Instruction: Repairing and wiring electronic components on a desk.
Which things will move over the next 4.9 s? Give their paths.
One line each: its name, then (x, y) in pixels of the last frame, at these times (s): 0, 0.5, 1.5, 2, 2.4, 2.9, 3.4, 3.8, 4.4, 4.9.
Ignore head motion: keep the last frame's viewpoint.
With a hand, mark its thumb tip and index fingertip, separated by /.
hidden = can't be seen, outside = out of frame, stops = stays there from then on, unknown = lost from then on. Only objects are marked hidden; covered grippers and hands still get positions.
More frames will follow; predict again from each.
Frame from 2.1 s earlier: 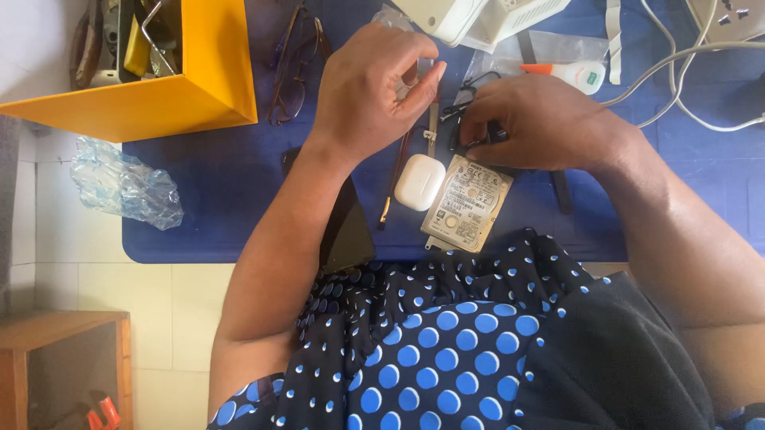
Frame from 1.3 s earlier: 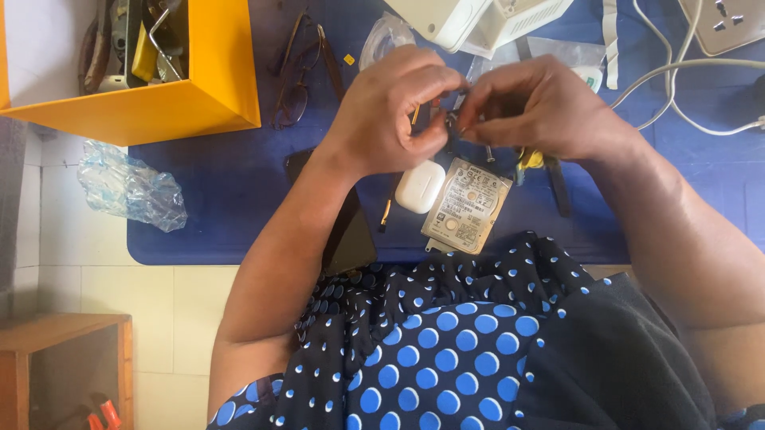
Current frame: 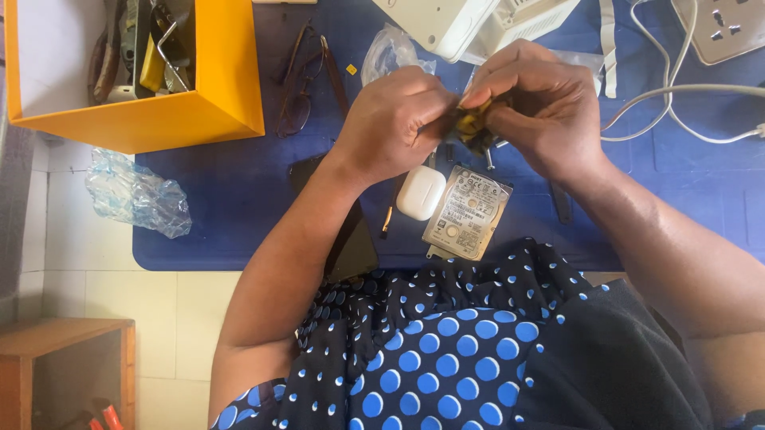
yellow and black patterned cloth: (477, 124) (475, 122) (497, 98) (486, 105) (490, 104) (494, 106) (490, 98) (492, 95) (496, 102) (499, 116)
silver bolt: hidden hidden (468, 106) (466, 110) (465, 113) (467, 100) (461, 92) (461, 98) (463, 100) (474, 112)
left hand: (450, 122)/(449, 115) (447, 122)/(451, 108) (463, 120)/(455, 102) (460, 113)/(451, 102) (455, 115)/(453, 104) (472, 114)/(454, 102) (471, 113)/(443, 107) (473, 115)/(451, 108) (477, 127)/(437, 122) (490, 138)/(465, 84)
right hand: (493, 113)/(479, 112) (486, 115)/(476, 111) (486, 92)/(512, 80) (472, 110)/(469, 96) (479, 100)/(480, 86) (482, 97)/(483, 83) (476, 104)/(481, 82) (477, 100)/(484, 78) (471, 114)/(476, 98) (489, 89)/(484, 77)

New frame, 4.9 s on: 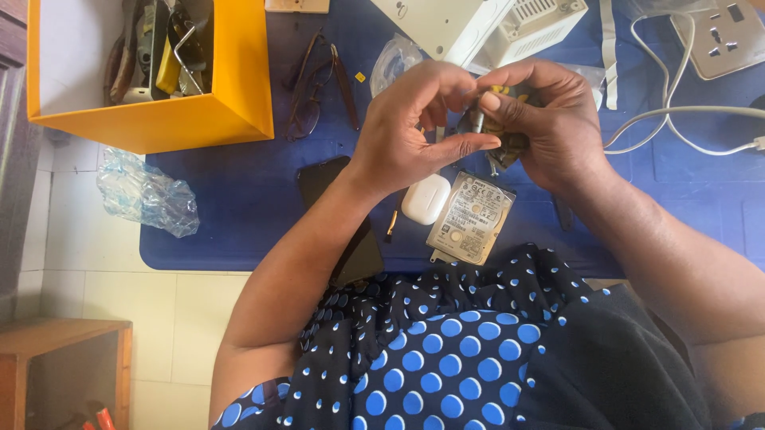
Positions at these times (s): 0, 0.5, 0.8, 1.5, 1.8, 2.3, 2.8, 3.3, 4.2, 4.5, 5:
yellow and black patterned cloth: (502, 125) (500, 124) (499, 121) (493, 117) (491, 130) (479, 85) (484, 102) (480, 113) stops
silver bolt: (478, 121) (477, 109) (471, 103) (467, 101) (469, 96) (446, 59) (461, 63) (461, 68) stops
left hand: (494, 146)/(471, 94) (494, 142)/(482, 84) (490, 132)/(475, 79) (486, 123)/(476, 77) (487, 120)/(477, 73) (466, 92)/(453, 19) (479, 93)/(470, 23) (484, 104)/(472, 32) stops
right hand: (493, 100)/(488, 88) (505, 83)/(504, 91) (501, 90)/(497, 79) (487, 103)/(496, 90) (487, 105)/(492, 94) (476, 53)/(487, 37) (488, 59)/(489, 54) (489, 62)/(487, 64) (486, 66)/(487, 64) (489, 63)/(487, 64) (487, 70)/(488, 68)

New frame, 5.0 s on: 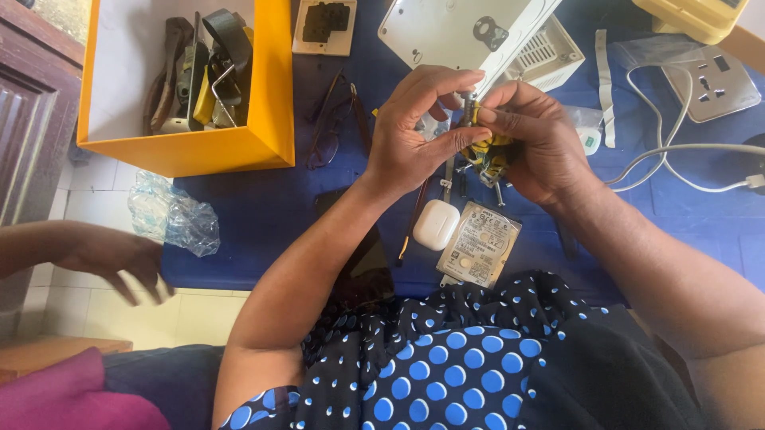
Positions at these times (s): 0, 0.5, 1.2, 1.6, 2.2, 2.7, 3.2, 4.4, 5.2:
yellow and black patterned cloth: (489, 148) (491, 146) (485, 163) (493, 146) (497, 146) (490, 159) (491, 157) (506, 123) (504, 140)
left hand: (488, 139)/(478, 79) (490, 139)/(480, 80) (495, 137)/(487, 87) (489, 135)/(479, 76) (491, 139)/(482, 82) (496, 140)/(486, 83) (498, 148)/(493, 84) (466, 115)/(463, 96) (462, 123)/(464, 104)
right hand: (491, 111)/(491, 109) (493, 104)/(491, 106) (487, 116)/(475, 103) (499, 106)/(498, 103) (493, 109)/(493, 102) (489, 116)/(480, 105) (491, 119)/(481, 105) (517, 103)/(509, 79) (503, 90)/(495, 90)

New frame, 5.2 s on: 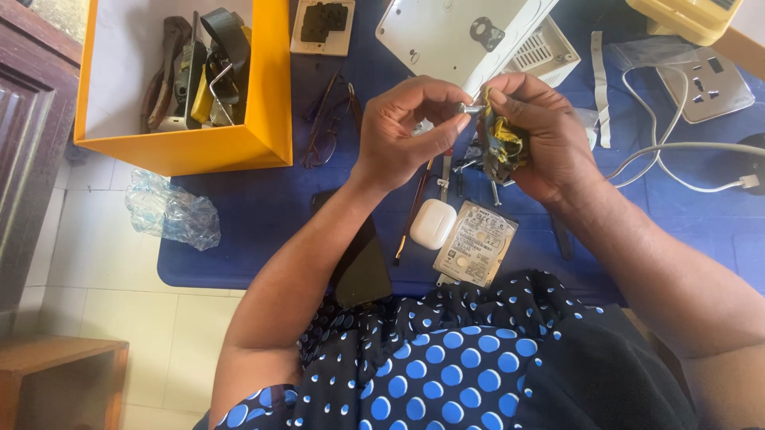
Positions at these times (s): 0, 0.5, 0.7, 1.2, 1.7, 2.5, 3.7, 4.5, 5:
yellow and black patterned cloth: (502, 141) (498, 145) (499, 144) (503, 146) (489, 144) (483, 156) hidden hidden hidden
silver bolt: (471, 109) (465, 97) (467, 100) (467, 110) (461, 112) (455, 105) (422, 122) (432, 143) (433, 148)
left hand: (460, 124)/(463, 105) (450, 110)/(454, 90) (452, 112)/(456, 94) (452, 120)/(457, 105) (457, 124)/(462, 110) (446, 111)/(451, 92) (423, 134)/(424, 114) (458, 136)/(452, 127) (458, 143)/(455, 135)
right hand: (500, 91)/(493, 92) (496, 100)/(494, 92) (499, 98)/(494, 93) (499, 100)/(485, 101) (485, 111)/(487, 102) (471, 123)/(461, 108) (470, 168)/(437, 158) (499, 148)/(491, 143) (485, 161)/(483, 150)

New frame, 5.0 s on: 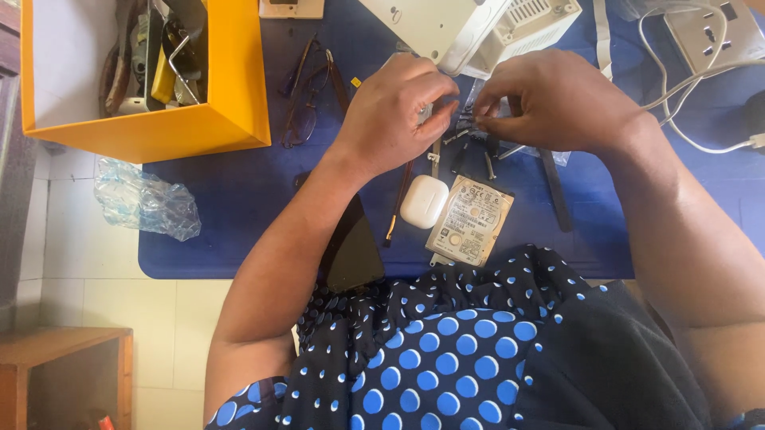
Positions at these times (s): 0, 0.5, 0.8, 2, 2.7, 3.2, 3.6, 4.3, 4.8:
yellow and black patterned cloth: hidden (534, 78) (530, 122) (482, 102) (500, 100) (498, 101) (487, 109) (492, 100) (485, 96)
silver bolt: (424, 113) hidden hidden hidden (409, 99) (408, 102) (407, 99) (411, 104) hidden
small silver metal nut: hidden (469, 82) (470, 80) (459, 71) (475, 66) (476, 67) (469, 64) stops
left hand: (453, 106)/(448, 98) (457, 106)/(472, 78) (460, 106)/(468, 87) (451, 92)/(463, 59) (465, 101)/(473, 61) (462, 93)/(475, 55) (457, 89)/(469, 49) (457, 96)/(464, 53) (453, 83)/(465, 46)
right hand: (483, 125)/(482, 112) (478, 95)/(478, 77) (484, 89)/(480, 75) (483, 90)/(488, 82) (495, 64)/(516, 45) (495, 70)/(515, 60) (482, 84)/(501, 67) (488, 68)/(514, 45) (487, 71)/(509, 70)

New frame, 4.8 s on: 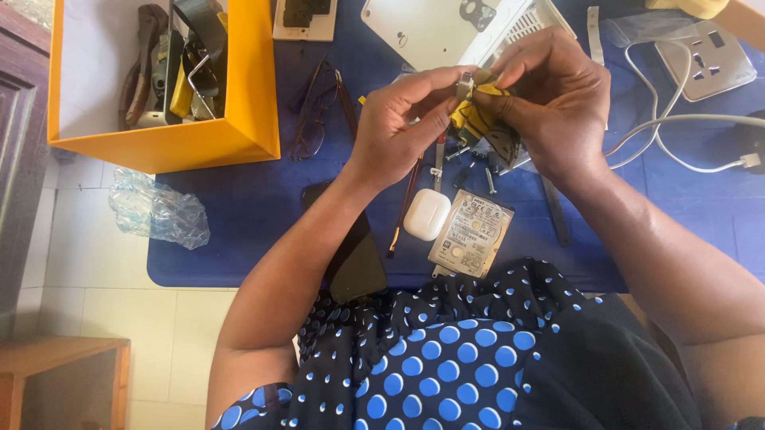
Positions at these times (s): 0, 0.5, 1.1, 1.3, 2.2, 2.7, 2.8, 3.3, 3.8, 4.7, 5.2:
yellow and black patterned cloth: (484, 117) (481, 124) (489, 124) (482, 123) (500, 107) (491, 102) (492, 102) (499, 92) (494, 101) stops
small silver metal nut: (465, 86) (470, 84) (471, 88) (469, 82) (449, 80) (455, 83) (456, 83) (462, 86) (468, 88) (459, 83) (461, 87)
right hand: (485, 94)/(506, 94) (479, 102)/(489, 97) (485, 92)/(514, 77) (480, 98)/(495, 93) (486, 115)/(487, 94) (480, 110)/(487, 92) (480, 107)/(489, 91) (490, 96)/(503, 80) (483, 106)/(494, 93) (482, 108)/(498, 88) (484, 103)/(501, 89)

